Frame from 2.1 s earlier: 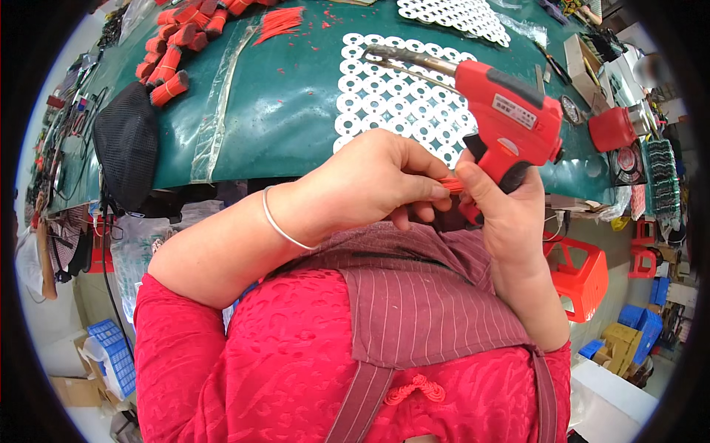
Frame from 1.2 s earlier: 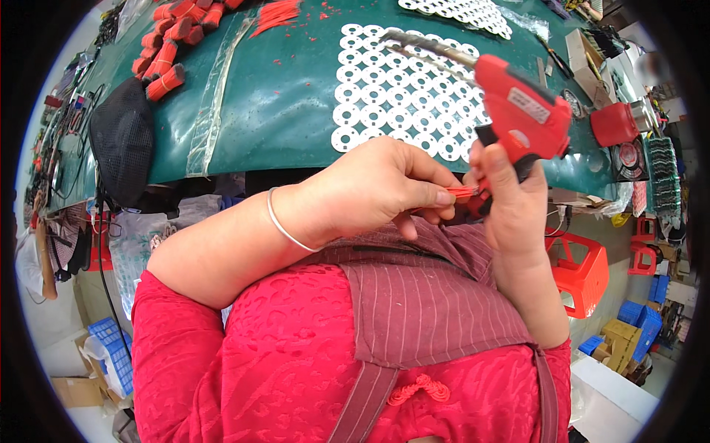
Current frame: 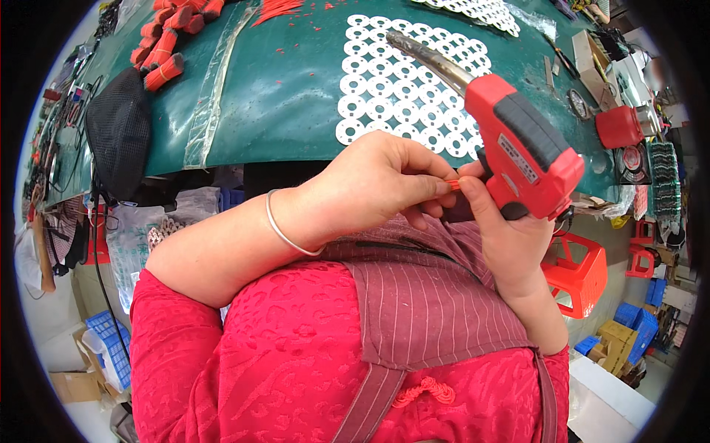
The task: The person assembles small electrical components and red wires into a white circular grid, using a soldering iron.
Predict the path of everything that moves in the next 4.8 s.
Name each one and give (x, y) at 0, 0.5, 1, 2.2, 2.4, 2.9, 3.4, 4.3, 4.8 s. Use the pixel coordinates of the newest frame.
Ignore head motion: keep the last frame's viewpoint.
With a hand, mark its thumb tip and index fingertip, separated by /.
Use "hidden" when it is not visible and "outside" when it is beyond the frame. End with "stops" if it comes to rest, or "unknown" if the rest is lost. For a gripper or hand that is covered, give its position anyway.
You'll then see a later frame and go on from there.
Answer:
red soldering gun: (513, 138) (507, 142) (489, 144) (649, 109) (549, 97) (528, 92) (518, 114) (507, 125) (508, 124)
small bunch of red wires: (454, 184) (450, 182) (447, 180) (354, 64) (350, 65) (413, 103) (447, 164) (443, 172) (443, 173)
left hand: (445, 187)/(453, 188) (447, 188)/(456, 185) (437, 188)/(440, 182) (324, 66)/(345, 61) (321, 68)/(342, 63) (389, 109)/(402, 103) (437, 169)/(441, 171) (438, 178)/(440, 176) (435, 175)/(439, 177)
right hand: (469, 185)/(475, 163) (465, 189)/(472, 168) (458, 188)/(468, 167) (640, 131)/(627, 118) (530, 133)/(514, 132) (478, 145)/(482, 115) (458, 166)/(474, 126) (455, 172)/(467, 149) (457, 173)/(464, 151)

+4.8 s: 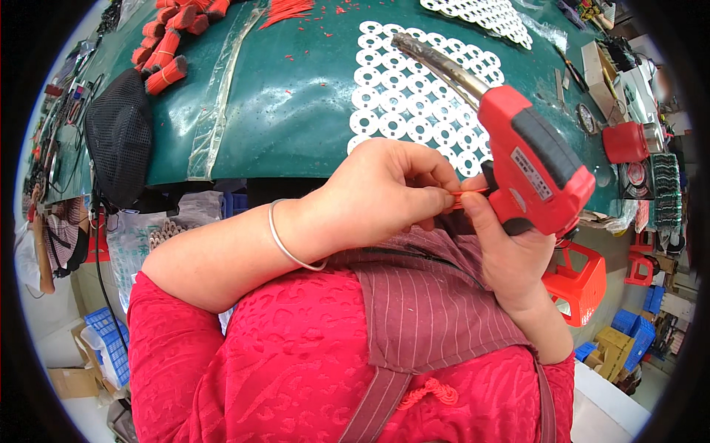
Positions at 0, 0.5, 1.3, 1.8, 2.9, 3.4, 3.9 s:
red soldering gun: (524, 151) (519, 148) (518, 146) (521, 151) (497, 131) (493, 134) (489, 133)
small bunch of red wires: (456, 197) (456, 198) (460, 205) (454, 200) (362, 83) stops
left hand: (448, 199)/(451, 201) (448, 206)/(449, 206) (450, 209)/(448, 213) (433, 201)/(442, 193) (345, 86)/(355, 77) stops
right hand: (470, 198)/(479, 176) (466, 196)/(475, 175) (482, 191)/(482, 175) (468, 202)/(481, 177) (469, 181)/(475, 144) (463, 183)/(476, 142) (460, 184)/(470, 149)

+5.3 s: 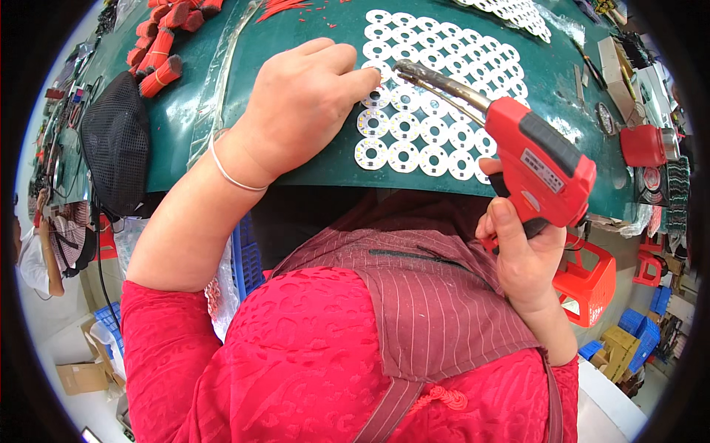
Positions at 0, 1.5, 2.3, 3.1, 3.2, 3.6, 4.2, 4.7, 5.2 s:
red soldering gun: (530, 155) (532, 159) (523, 167) (525, 165) (527, 166) (509, 166) (515, 169) (543, 176) (540, 186)
small bunch of red wires: (375, 87) (373, 80) (367, 101) (366, 100) (365, 100) (366, 100) (366, 101) (368, 96) (380, 108)
left hand: (354, 84)/(372, 77) (352, 76)/(361, 69) (346, 100)/(361, 93) (346, 100)/(358, 92) (345, 99)/(357, 92) (346, 101)/(358, 93) (347, 102)/(356, 93) (350, 92)/(360, 86) (358, 106)/(374, 101)
right hand: (501, 201)/(507, 164) (500, 205)/(502, 179) (490, 220)/(491, 196) (490, 216)/(497, 179) (491, 216)/(499, 176) (475, 221)/(485, 191) (476, 224)/(492, 186) (502, 223)/(521, 175) (504, 231)/(517, 191)

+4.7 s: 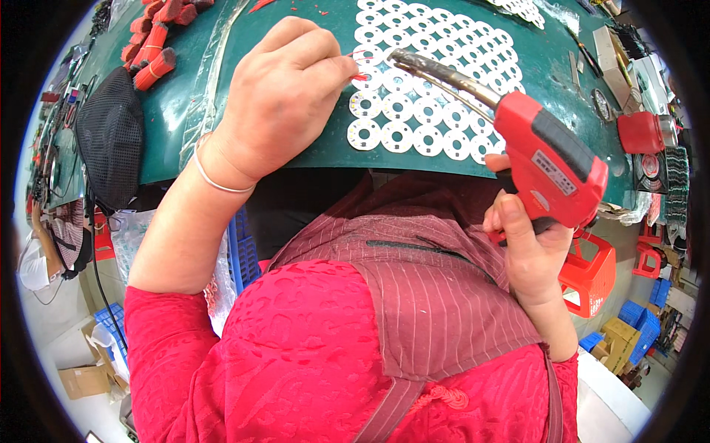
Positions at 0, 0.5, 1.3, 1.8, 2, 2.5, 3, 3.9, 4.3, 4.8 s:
red soldering gun: (540, 153) (538, 163) (520, 157) (524, 159) (526, 160) (531, 171) (524, 174) (527, 174) (543, 176) (541, 182)
small bunch of red wires: (359, 76) (372, 88) (368, 90) (369, 90) (370, 91) (366, 99) (358, 106) (359, 104) (360, 103) (371, 116)
left hand: (342, 73)/(351, 66) (350, 86)/(365, 81) (348, 86)/(363, 80) (350, 85)/(362, 79) (352, 86)/(365, 80) (347, 94)/(357, 86) (341, 104)/(347, 98) unknown
right hand: (500, 201)/(518, 152) (503, 210)/(514, 168) (490, 206)/(503, 160) (487, 210)/(499, 168) (496, 206)/(503, 167) (499, 217)/(507, 170) (486, 226)/(496, 189) (491, 221)/(500, 177) (512, 218)/(507, 205) unknown

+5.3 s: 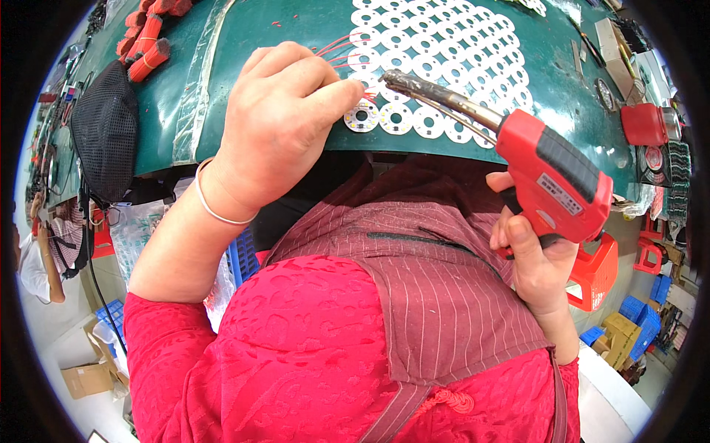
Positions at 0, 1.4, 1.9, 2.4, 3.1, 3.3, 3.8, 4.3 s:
red soldering gun: (545, 171) (535, 172) (542, 173) (554, 177) (541, 187) stops
small bunch of red wires: (367, 95) (366, 100) (366, 99) (360, 99) (355, 118) stops
left hand: (338, 97)/(354, 91) (338, 105)/(357, 94) (339, 105)/(357, 93) (334, 99)/(348, 87) (329, 122)/(343, 115) (328, 125)/(343, 118) (327, 121)/(342, 114) (325, 117)/(337, 113)
right hand: (514, 216)/(510, 190) (498, 226)/(508, 182) (506, 221)/(512, 175) (508, 228)/(522, 175) (504, 239)/(516, 186) (501, 238)/(515, 188) (497, 238)/(514, 187) (500, 237)/(517, 181)

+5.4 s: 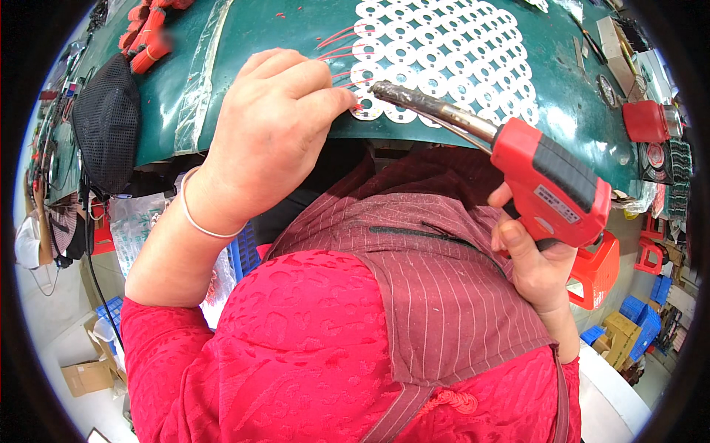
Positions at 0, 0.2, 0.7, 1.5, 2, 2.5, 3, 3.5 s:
left hand: (331, 105)/(346, 99) (332, 104)/(348, 100) (330, 102)/(345, 100) (328, 103)/(341, 97) (335, 111)/(354, 107) (343, 116)/(356, 112) stops
right hand: (504, 227)/(516, 177) (499, 226)/(512, 179) (495, 230)/(508, 187) (515, 223)/(524, 172) (516, 231)/(523, 182) (505, 239)/(522, 184) (503, 238)/(518, 197) (501, 236)/(514, 192)

